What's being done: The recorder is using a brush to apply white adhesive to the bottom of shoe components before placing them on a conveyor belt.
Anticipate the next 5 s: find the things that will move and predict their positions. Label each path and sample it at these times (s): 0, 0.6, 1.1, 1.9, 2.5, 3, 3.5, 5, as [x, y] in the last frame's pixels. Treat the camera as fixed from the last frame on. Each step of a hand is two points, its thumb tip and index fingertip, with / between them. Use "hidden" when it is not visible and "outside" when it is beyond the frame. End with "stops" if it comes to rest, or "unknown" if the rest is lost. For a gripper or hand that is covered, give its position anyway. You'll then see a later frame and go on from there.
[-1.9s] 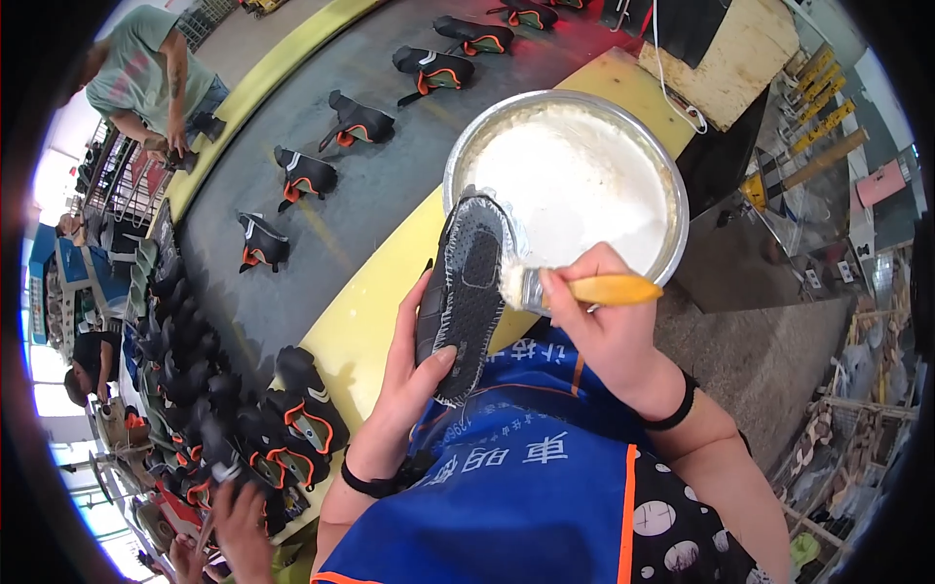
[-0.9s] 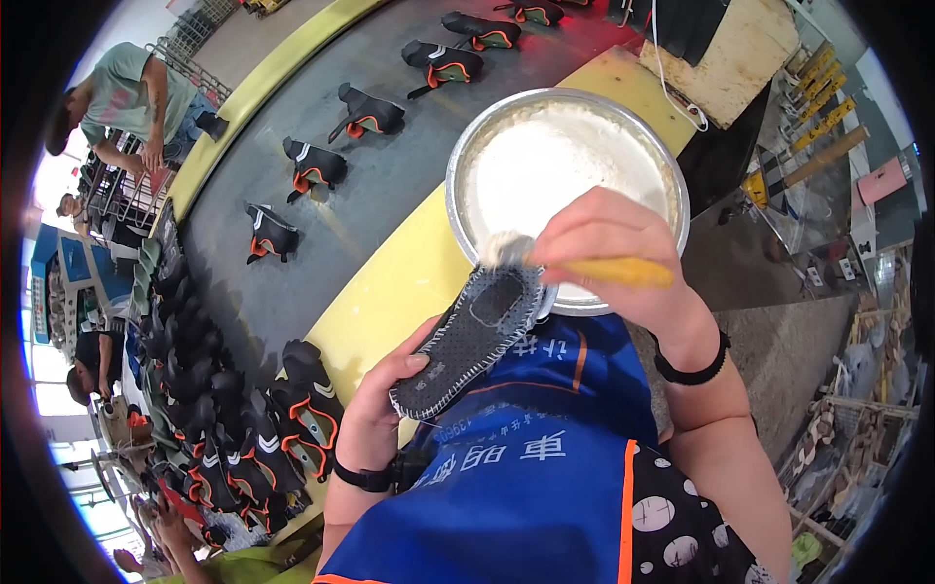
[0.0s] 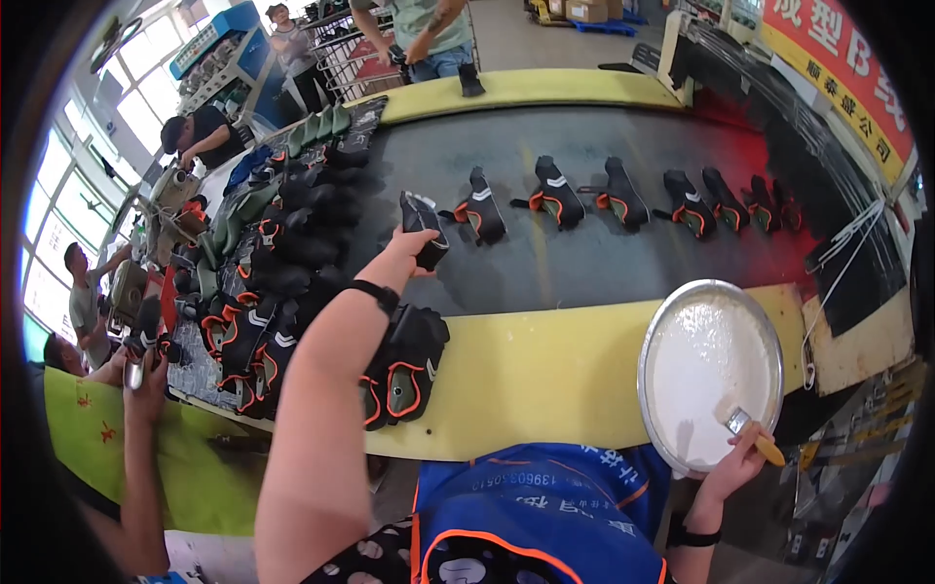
yellow-handled glue brush: [752, 435] [759, 427] [758, 428] [741, 411] [733, 422] [724, 415] [734, 421] [714, 430]
black shoe upper with orange trim: [413, 362] [413, 362] [519, 413] [511, 393] [612, 425] [613, 431] [613, 427] [612, 443]
left hand: [437, 227]/[422, 228] [437, 280]/[418, 276] [503, 437]/[495, 405] [493, 418]/[504, 374] [593, 433]/[611, 403] [595, 436]/[613, 408] [589, 441]/[608, 397] [593, 443]/[613, 414]
right hand: [756, 427]/[754, 424] [763, 422]/[760, 417] [772, 428]/[767, 418] [726, 401]/[733, 400] [716, 416]/[731, 408] [706, 418]/[715, 414] [724, 407]/[728, 412] [692, 429]/[703, 415]

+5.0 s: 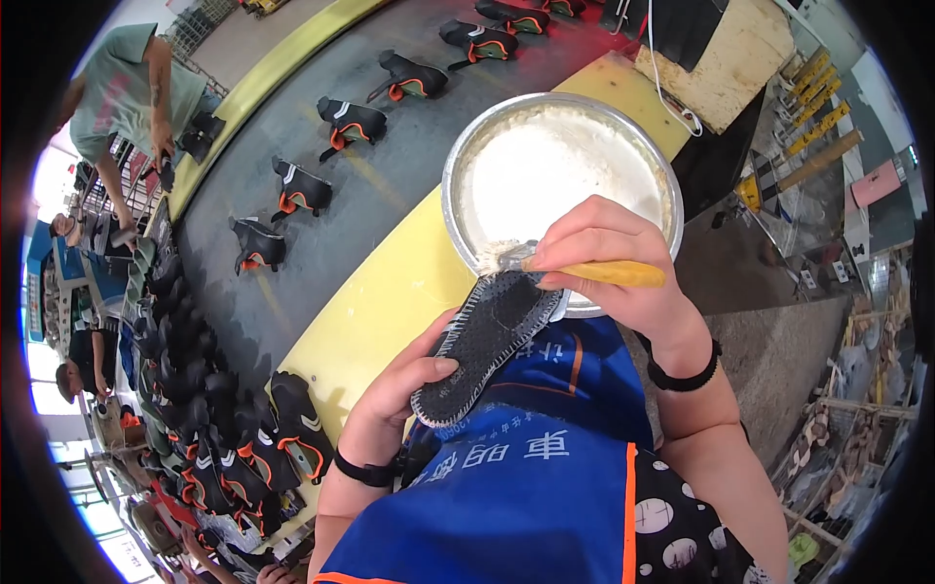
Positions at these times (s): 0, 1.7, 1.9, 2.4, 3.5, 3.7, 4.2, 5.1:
yellow-handled glue brush: [577, 267] [696, 217] [686, 210] [673, 213] [563, 239] [594, 218] [586, 230] [549, 257]
black shoe upper with orange trim: [485, 345] [236, 272] [232, 287] stops
black shoe upper with orange trim: hidden hidden hidden hidden [367, 353] [373, 355] [436, 332] [441, 346]
left hand: [451, 366]/[478, 309] [258, 291]/[250, 287] [188, 358]/[181, 358] [156, 377]/[159, 388] [387, 386]/[325, 357] [369, 387]/[356, 355] [405, 356]/[421, 324] [409, 367]/[431, 330]
right hand: [547, 283]/[544, 260] [689, 198]/[676, 209] [682, 194]/[668, 210] [675, 201]/[667, 202] [556, 236]/[565, 234] [565, 221]/[573, 216] [575, 236]/[580, 222] [531, 270]/[539, 260]

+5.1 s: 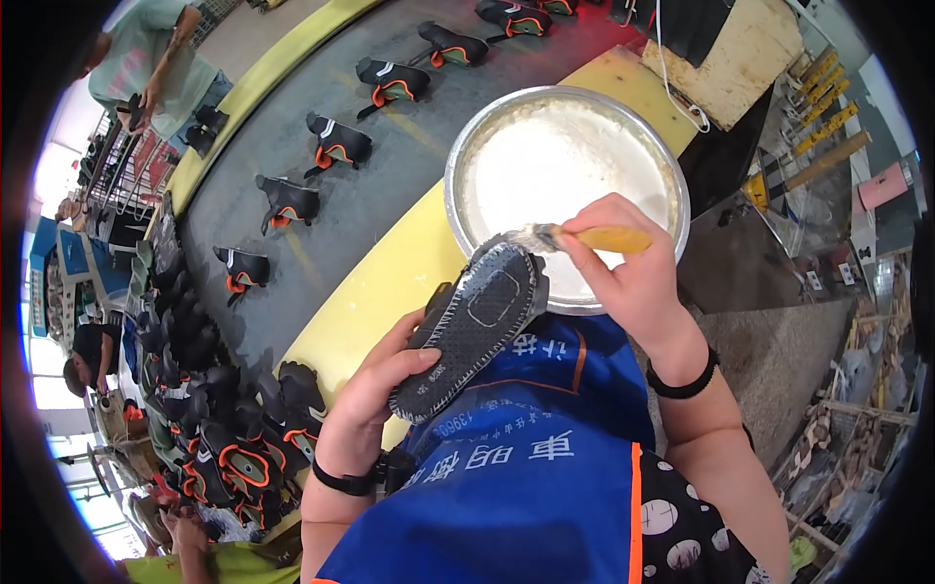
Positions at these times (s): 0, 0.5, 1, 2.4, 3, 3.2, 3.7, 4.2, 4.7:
yellow-handled glue brush: [581, 238] [599, 242] [563, 279] [695, 237] [672, 232] [668, 230] [663, 229] [668, 226] hidden
black shoe upper with orange trim: [470, 328] [468, 311] [450, 307] [398, 361] [223, 301] [220, 284] stops
left hand: [433, 352]/[452, 314] [447, 353]/[428, 291] [437, 346]/[408, 290] [407, 389]/[404, 384] [236, 284]/[241, 289] [234, 286]/[228, 294] [291, 247]/[290, 218] [320, 264]/[298, 245] [260, 432]/[210, 442]
right hand: [562, 251]/[571, 241] [572, 226]/[588, 242] [533, 266]/[556, 279] [685, 223]/[683, 216] [666, 222]/[667, 218] [662, 222]/[663, 220] [662, 225]/[664, 223] [658, 215]/[661, 214] [678, 184]/[671, 187]

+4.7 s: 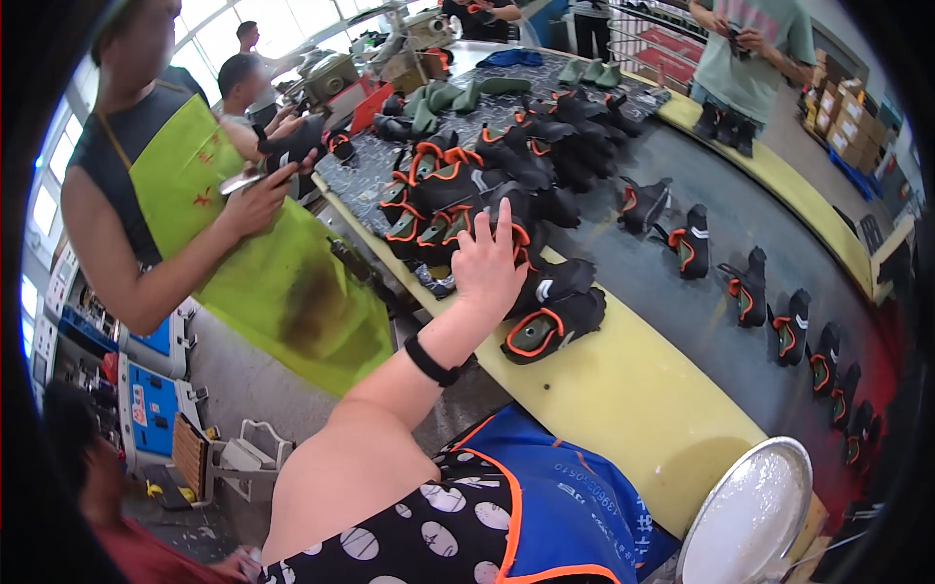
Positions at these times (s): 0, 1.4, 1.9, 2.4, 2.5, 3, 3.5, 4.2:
black shoe upper with orange trim: hidden [614, 406] [641, 382] [651, 385] [646, 385] [629, 373] stops
left hand: [522, 269]/[507, 204] [617, 411]/[628, 349] [625, 408]/[650, 360] [633, 406]/[656, 360] [629, 408]/[650, 356] [422, 436]/[419, 430] [447, 403]/[444, 398] [466, 377]/[461, 372]

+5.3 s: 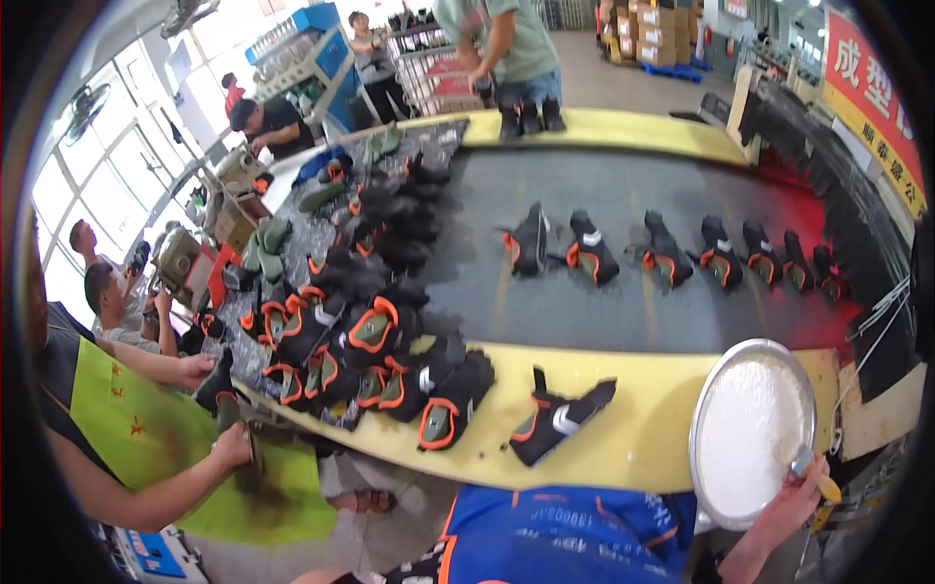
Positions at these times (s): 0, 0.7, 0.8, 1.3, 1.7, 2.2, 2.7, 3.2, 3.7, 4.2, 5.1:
yellow-handled glue brush: [812, 473] [807, 481] [808, 478] [808, 472] [799, 492] [754, 468] [774, 470] [796, 475] [740, 506] [748, 484] [741, 483]
black shoe upper with orange trim: [558, 419] [558, 419] [558, 419] [558, 419] [563, 425] [620, 433] [653, 447] [664, 443] [689, 476] [682, 488] [683, 454]
left hand: [419, 509]/[411, 509] [410, 512]/[401, 514] [407, 515]/[397, 517] [403, 550]/[390, 552] [544, 457]/[531, 398] [581, 459]/[592, 410] [619, 470]/[631, 428] [626, 465]/[643, 416] [650, 489]/[673, 444] [635, 492]/[660, 454] [631, 487]/[655, 419]
right hand: [820, 466]/[817, 453] [821, 473]/[816, 463] [818, 475]/[816, 464] [818, 472]/[815, 458] [812, 491]/[809, 477] [748, 467]/[757, 466] [772, 468]/[776, 466] [786, 465]/[794, 463] [728, 502]/[742, 491] [738, 474]/[749, 466] [737, 465]/[736, 478]

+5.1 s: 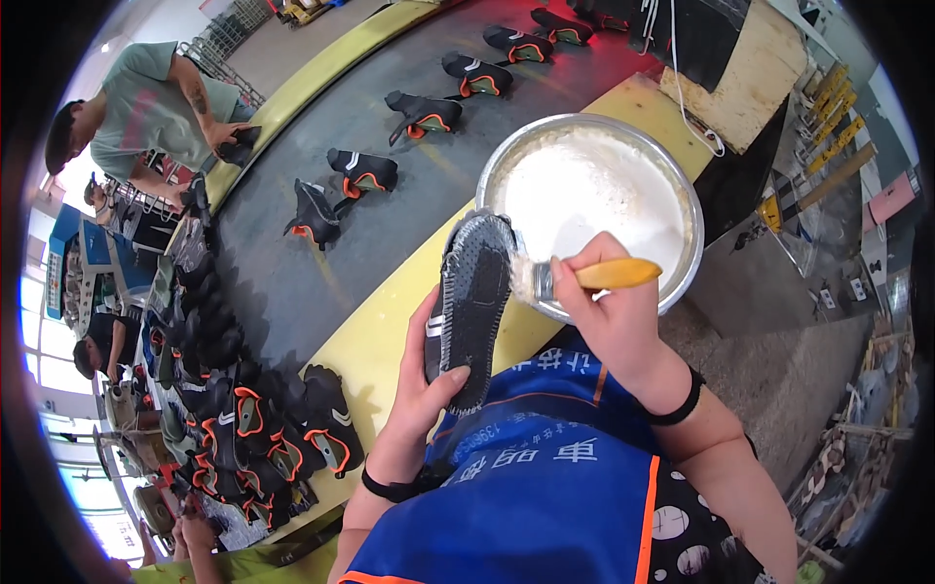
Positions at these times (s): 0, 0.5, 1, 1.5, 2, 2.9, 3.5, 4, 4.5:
yellow-handled glue brush: [584, 277] [565, 311] [599, 232] [584, 246] [676, 229] [682, 217] [640, 211] [670, 223] [667, 216]
black shoe upper with orange trim: [472, 310] [468, 309] [483, 341] [464, 341] [326, 291] [300, 251] stops
black shoe upper with orange trim: [330, 418] [330, 418] [330, 418] [330, 418] [330, 418] [330, 418] [326, 400] [363, 388] [359, 370]
left hand: [467, 373]/[443, 289] [467, 373]/[438, 291] [448, 399]/[456, 321] [409, 388]/[433, 327] [320, 288]/[319, 290] [367, 301]/[332, 282] [358, 425]/[319, 415] [367, 406]/[323, 387] [388, 399]/[335, 375]
right hand: [558, 265]/[574, 276] [537, 300]/[554, 306] [561, 235]/[573, 230] [561, 256]/[561, 239] [671, 228]/[667, 220] [681, 213]/[678, 203] [639, 206]/[636, 202] [676, 215]/[666, 205] [685, 210]/[668, 204]

